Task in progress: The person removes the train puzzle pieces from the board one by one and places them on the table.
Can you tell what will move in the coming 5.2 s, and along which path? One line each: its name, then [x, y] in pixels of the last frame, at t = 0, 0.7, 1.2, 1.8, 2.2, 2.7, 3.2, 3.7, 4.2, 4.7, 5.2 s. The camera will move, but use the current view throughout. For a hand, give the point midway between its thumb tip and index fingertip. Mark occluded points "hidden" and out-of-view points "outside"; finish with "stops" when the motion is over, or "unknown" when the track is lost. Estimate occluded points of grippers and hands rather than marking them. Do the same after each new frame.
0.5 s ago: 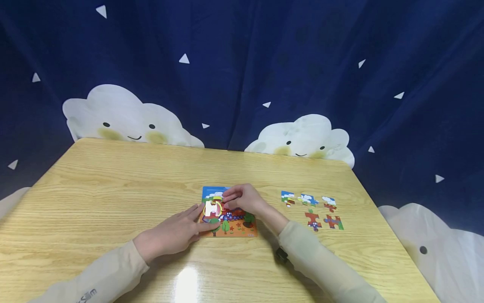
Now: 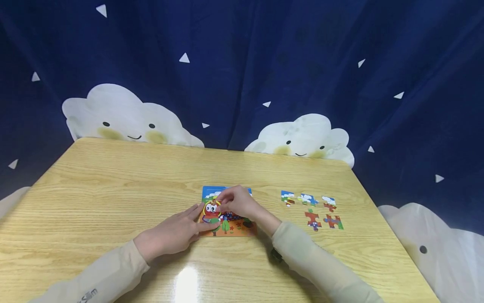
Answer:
puzzle piece with train face: [213, 209] [244, 205] [281, 216] [292, 220] stops
orange corner puzzle piece with tree and wheels: [247, 226] [247, 226] [247, 226] [247, 226] [247, 226] [247, 226] [247, 226] [245, 222] [249, 220] [284, 235] [324, 241]
left hand: [211, 230] [210, 229] [211, 229] [211, 229] [212, 229] [216, 230] [233, 243] [232, 244] unknown
right hand: [218, 206] [249, 203] [286, 213] [297, 218] [297, 218] [273, 211] [249, 222] [250, 222] [253, 218] [287, 232] [326, 239]

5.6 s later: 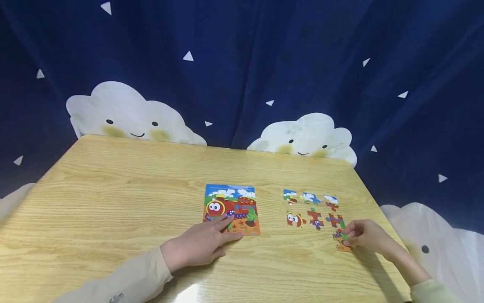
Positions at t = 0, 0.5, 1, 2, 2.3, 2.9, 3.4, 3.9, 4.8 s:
orange edge puzzle piece with tree and stars: [233, 226] [233, 226] [233, 226] [232, 223] [232, 221] [233, 222] [261, 230] [299, 237] [322, 240]
left hand: [236, 243] [236, 243] [237, 241] [224, 242] stops
right hand: [345, 239] [348, 238] [304, 221] [242, 215] [238, 216] [237, 219] [264, 227] [300, 233] [325, 237]

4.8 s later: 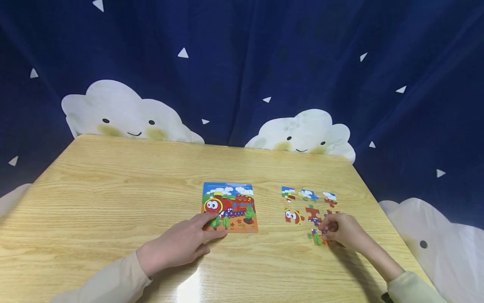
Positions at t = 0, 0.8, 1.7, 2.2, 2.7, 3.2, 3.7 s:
orange corner puzzle piece with train bumper and tree: [213, 222] [213, 222] [211, 221] [210, 220] [233, 220] [281, 230] [295, 235]
left hand: [221, 240] [220, 238] [212, 241] stops
right hand: [323, 234] [281, 217] [222, 213] [216, 215] [239, 212] [282, 221] [299, 227]

